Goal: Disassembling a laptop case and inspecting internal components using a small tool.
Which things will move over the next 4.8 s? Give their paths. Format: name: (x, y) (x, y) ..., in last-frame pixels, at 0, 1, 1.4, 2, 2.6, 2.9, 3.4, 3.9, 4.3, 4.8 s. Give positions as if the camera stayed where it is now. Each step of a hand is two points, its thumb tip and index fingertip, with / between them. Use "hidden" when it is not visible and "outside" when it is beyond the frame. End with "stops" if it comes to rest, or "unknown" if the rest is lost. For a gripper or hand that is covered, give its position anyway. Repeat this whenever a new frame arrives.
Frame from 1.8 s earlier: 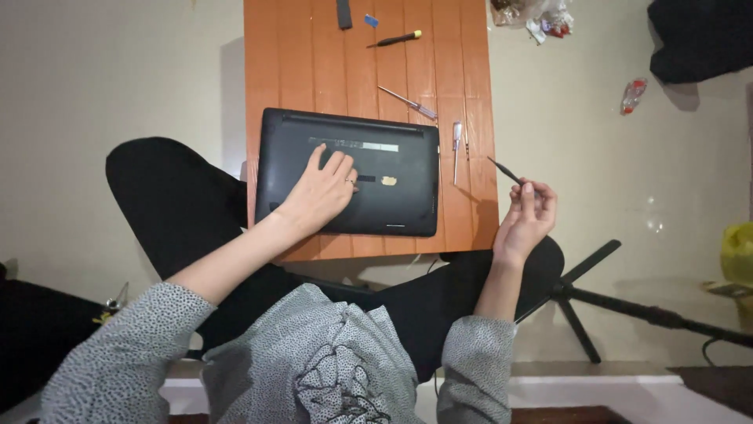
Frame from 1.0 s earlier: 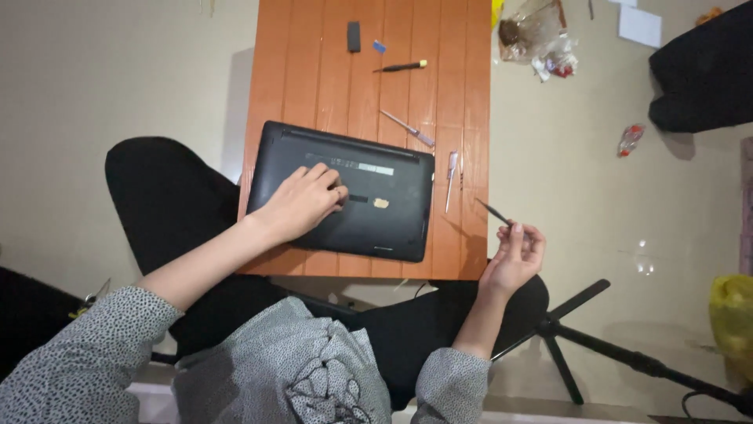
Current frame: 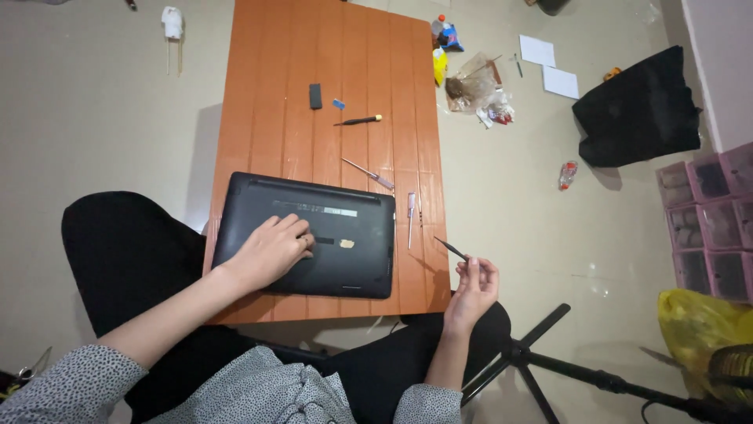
black precision screwdriver with blue cap: (455, 251) (461, 251) (459, 250) (461, 250) (465, 249) (466, 248) (466, 246) (466, 247) (472, 249) hidden
clear-handled tester screwdriver: (411, 217) (411, 217) (411, 217) (411, 217) (411, 217) (411, 217) (411, 217) (411, 212) (395, 213) (395, 213)
left hand: (308, 254)/(301, 247) (292, 247)/(307, 227) (359, 233)/(355, 226) (421, 239)/(417, 235) (422, 272)/(442, 256) (421, 264)/(436, 252) (423, 232)/(419, 232) (415, 234)/(422, 217) (378, 276)/(382, 250) (234, 282)/(197, 242)
right hand: (475, 257)/(480, 257) (478, 258)/(483, 260) (477, 256)/(482, 259) (481, 256)/(483, 258) (485, 255)/(489, 257) (486, 254)/(489, 256) (487, 254)/(490, 254) (485, 254)/(488, 254) (493, 256)/(494, 258) (463, 255)/(468, 247)

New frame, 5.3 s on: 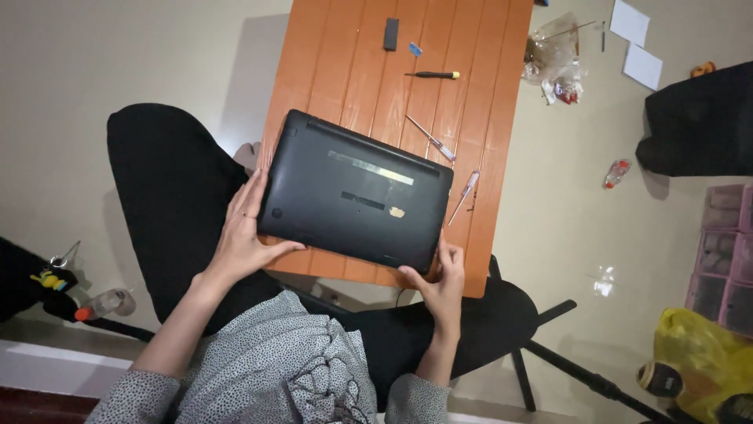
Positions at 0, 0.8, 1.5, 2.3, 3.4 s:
black ASUS laptop: (355, 193) (356, 193) (356, 191) (307, 220) (374, 210)
left hand: (300, 247)/(264, 170) (305, 255)/(281, 181) (296, 217)/(259, 174) (221, 236)/(206, 200) (403, 306)/(475, 281)
right hand: (399, 270)/(440, 229) (401, 276)/(442, 232) (396, 278)/(444, 228) (356, 302)/(403, 260) (309, 338)/(320, 334)

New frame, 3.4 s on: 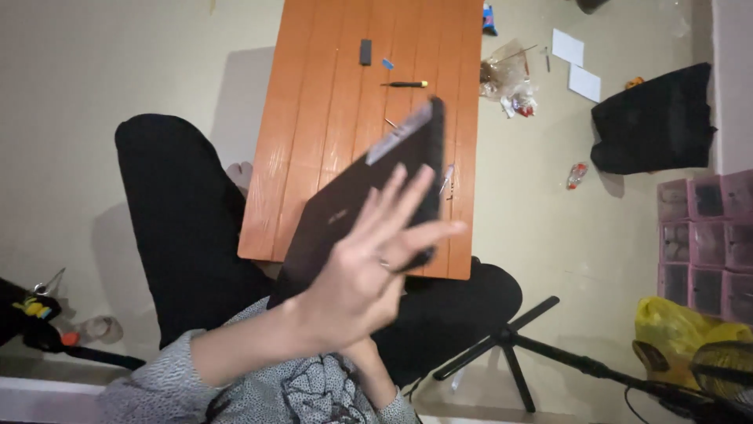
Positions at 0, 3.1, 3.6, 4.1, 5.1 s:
black ASUS laptop: (359, 206) (337, 245) (334, 240) (343, 256) (347, 231)
laptop keyboard panel: hidden hidden hidden (337, 264) (341, 241)
left hand: (393, 267)/(450, 227) (394, 290)/(435, 285) (412, 282)/(452, 277) (430, 219)/(485, 191) (425, 89)/(405, 73)

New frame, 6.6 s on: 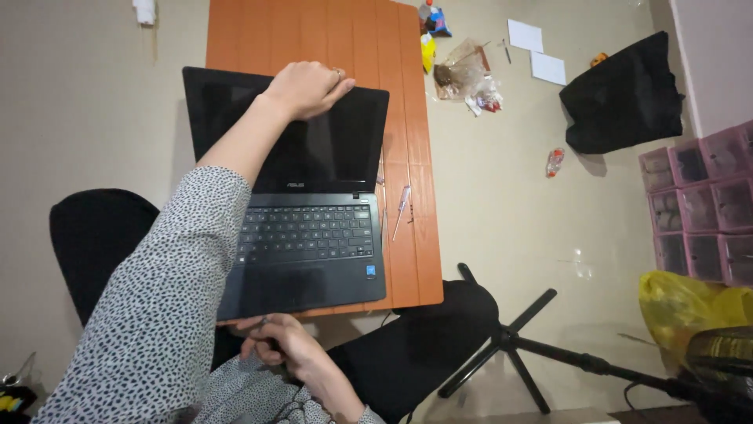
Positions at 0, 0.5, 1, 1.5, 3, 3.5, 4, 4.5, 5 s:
black ASUS laptop: (296, 241) (262, 249) (273, 242) (273, 245) (270, 246) (289, 246) (281, 255) (282, 245) (282, 245)
laptop keyboard panel: (299, 254) (262, 261) (276, 252) (278, 254) (278, 249) (275, 244) (284, 202) (284, 126) (288, 122)
black precision screwdriver with blue cap: hidden (349, 266) (377, 254) (382, 259) (378, 280) stops
left hand: (349, 81)/(329, 88) (155, 231)/(139, 215) (197, 259)/(169, 230) (182, 258)/(169, 229) (216, 324)/(163, 252) (215, 306)/(198, 277) (208, 196)/(185, 185) (205, 76)/(177, 63) (203, 60)/(190, 53)
right hand: (260, 331)/(241, 327) (337, 262)/(327, 255) (363, 250)/(368, 241) (362, 248)/(367, 239) (362, 278)/(367, 265) (403, 273)/(388, 256) (361, 283)/(362, 258) stops

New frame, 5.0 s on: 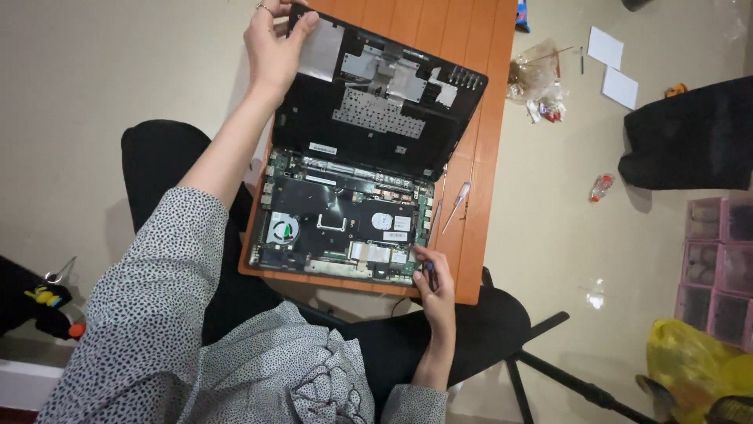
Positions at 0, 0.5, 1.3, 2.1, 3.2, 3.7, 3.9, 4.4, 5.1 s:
black precision screwdriver with blue cap: (429, 273) (431, 273) (438, 265) (456, 264) (437, 247) (434, 252) (433, 257) (431, 262) (434, 274)
left hand: (316, 18)/(302, 8) (290, 40)/(284, 22) (276, 209)/(256, 184) (268, 206)/(256, 187) (273, 210)/(262, 189) (267, 209)/(259, 184) stops
right hand: (415, 277)/(415, 251) (416, 277)/(416, 251) (427, 261)/(426, 249) (446, 259)/(449, 252) (418, 246)/(427, 241) (412, 249)/(420, 246) (411, 251)/(418, 248) (407, 256)/(415, 250) (415, 266)/(421, 265)

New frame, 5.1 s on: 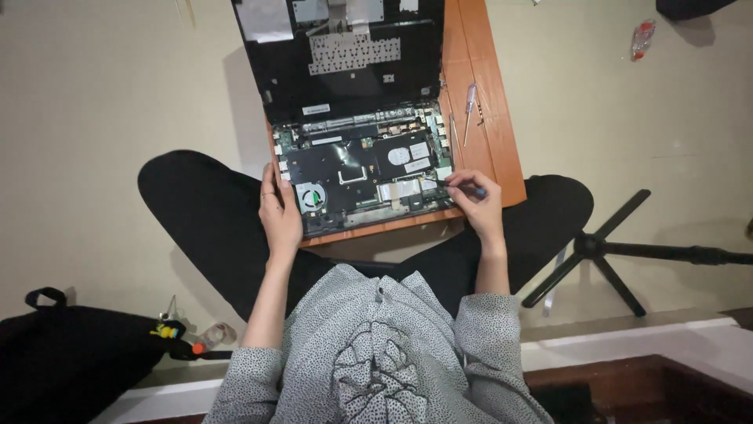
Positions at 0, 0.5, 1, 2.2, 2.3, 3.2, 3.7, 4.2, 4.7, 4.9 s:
black precision screwdriver with blue cap: (467, 188) (457, 190) (444, 181) (443, 180) (443, 180) (444, 177) (471, 145) (447, 122) stops
clear-handled tester screwdriver: hidden hidden hidden hidden hidden hidden hidden hidden (459, 58) (489, 87)
right hand: (445, 188)/(451, 184) (443, 195)/(439, 188) (437, 184)/(428, 181) (427, 184)/(426, 181) (428, 185)/(427, 181) (438, 181)/(436, 180) (465, 115)/(466, 102) (456, 96)/(455, 83) (470, 72)/(473, 68) (502, 86)/(511, 84)

